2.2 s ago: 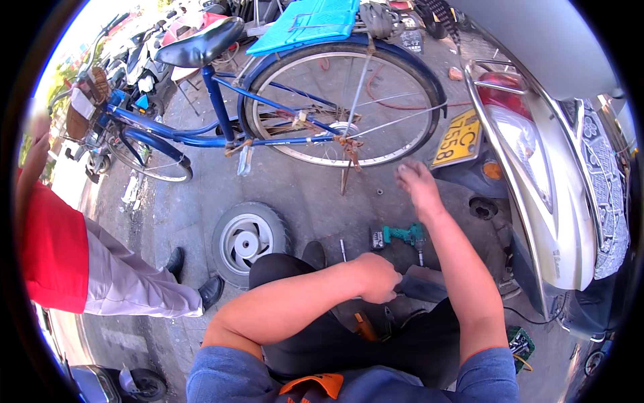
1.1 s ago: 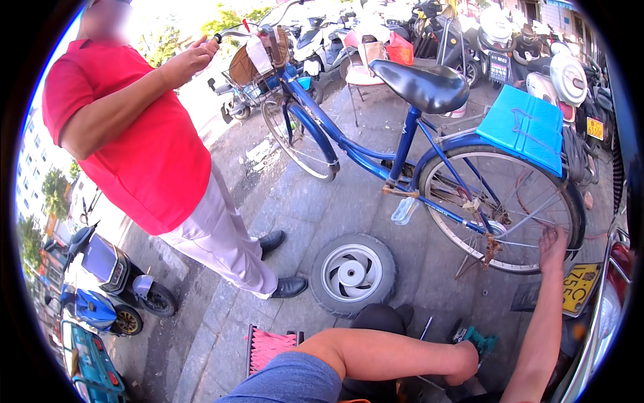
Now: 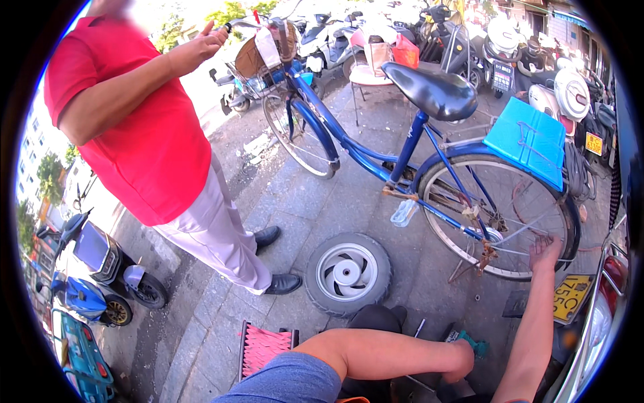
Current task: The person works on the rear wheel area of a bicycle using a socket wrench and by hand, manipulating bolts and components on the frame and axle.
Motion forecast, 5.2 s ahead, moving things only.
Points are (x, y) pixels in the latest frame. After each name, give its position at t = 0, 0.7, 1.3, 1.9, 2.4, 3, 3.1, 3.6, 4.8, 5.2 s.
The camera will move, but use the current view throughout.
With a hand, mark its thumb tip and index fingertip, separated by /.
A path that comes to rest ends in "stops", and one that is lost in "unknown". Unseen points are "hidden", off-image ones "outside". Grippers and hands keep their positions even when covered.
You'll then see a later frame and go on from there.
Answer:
left hand: (448, 375)/(448, 372) (451, 381)/(454, 379) (451, 381)/(455, 379) (451, 377)/(453, 376) (444, 382)/(442, 376) (431, 386)/(433, 377) (432, 382)/(434, 373) (439, 379)/(442, 370) (431, 386)/(434, 377) (433, 385)/(436, 376)
right hand: (553, 232)/(547, 231) (562, 229)/(558, 229) (563, 226)/(560, 226) (530, 254)/(528, 247) (461, 384)/(465, 375) (445, 395)/(453, 381) (444, 397)/(451, 383) (445, 390)/(454, 376) (442, 398)/(451, 385) (444, 391)/(452, 378)

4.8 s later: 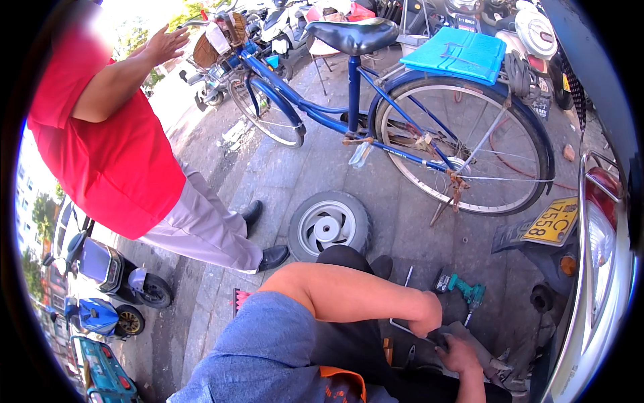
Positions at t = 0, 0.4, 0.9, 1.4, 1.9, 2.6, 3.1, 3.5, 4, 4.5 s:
left hand: (419, 335)/(423, 326) (422, 333)/(424, 323) (418, 332)/(420, 324) (420, 332)/(422, 322) (419, 333)/(422, 321) (423, 329)/(424, 318) (431, 301)/(431, 290) (404, 192)/(396, 191) (409, 221)/(401, 217) (408, 217)/(397, 216)
right hand: (437, 350)/(446, 335) (437, 341)/(444, 326) (436, 341)/(443, 328) (437, 339)/(444, 325) (435, 339)/(443, 326) (438, 338)/(445, 324) (439, 323)/(447, 308) (435, 321)/(442, 308) (431, 321)/(438, 308) (429, 323)/(435, 310)

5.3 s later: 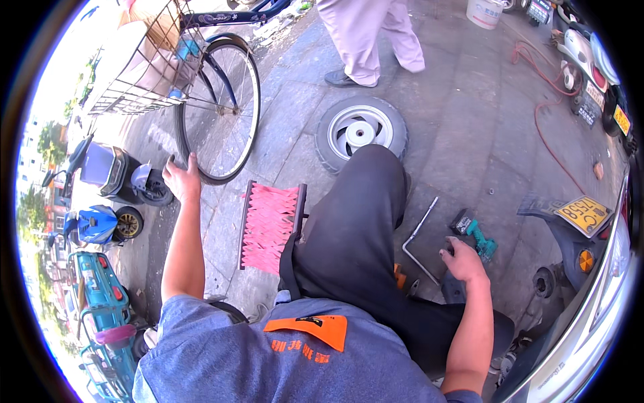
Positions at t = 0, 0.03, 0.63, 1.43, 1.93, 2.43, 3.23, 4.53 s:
left hand: (195, 154)/(173, 156) (196, 157)/(173, 158) (191, 129)/(184, 138) (209, 83)/(196, 82) (206, 81)/(193, 78) (207, 84)/(195, 78) (208, 82)/(195, 77) (478, 214)/(481, 207)
right hand: (444, 252)/(450, 238) (444, 252)/(450, 238) (447, 259)/(452, 247) (446, 264)/(452, 253) (443, 264)/(449, 253) (442, 261)/(449, 250) (443, 260)/(449, 246) (454, 282)/(462, 268)

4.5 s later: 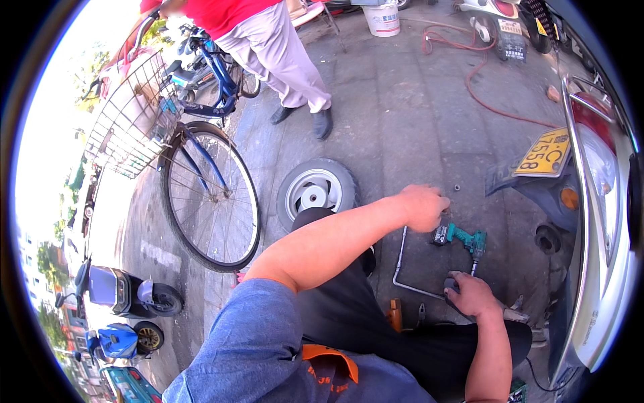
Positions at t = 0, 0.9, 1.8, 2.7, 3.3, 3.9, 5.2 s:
dark grey plastic scooter mudguard: (459, 300) (473, 296) (474, 284) stops
left hand: (437, 223)/(439, 215) (471, 260)/(473, 243) (419, 218)/(411, 209) stops
right hand: (447, 292)/(452, 276) (456, 276)/(459, 263) (466, 266)/(468, 250) stops

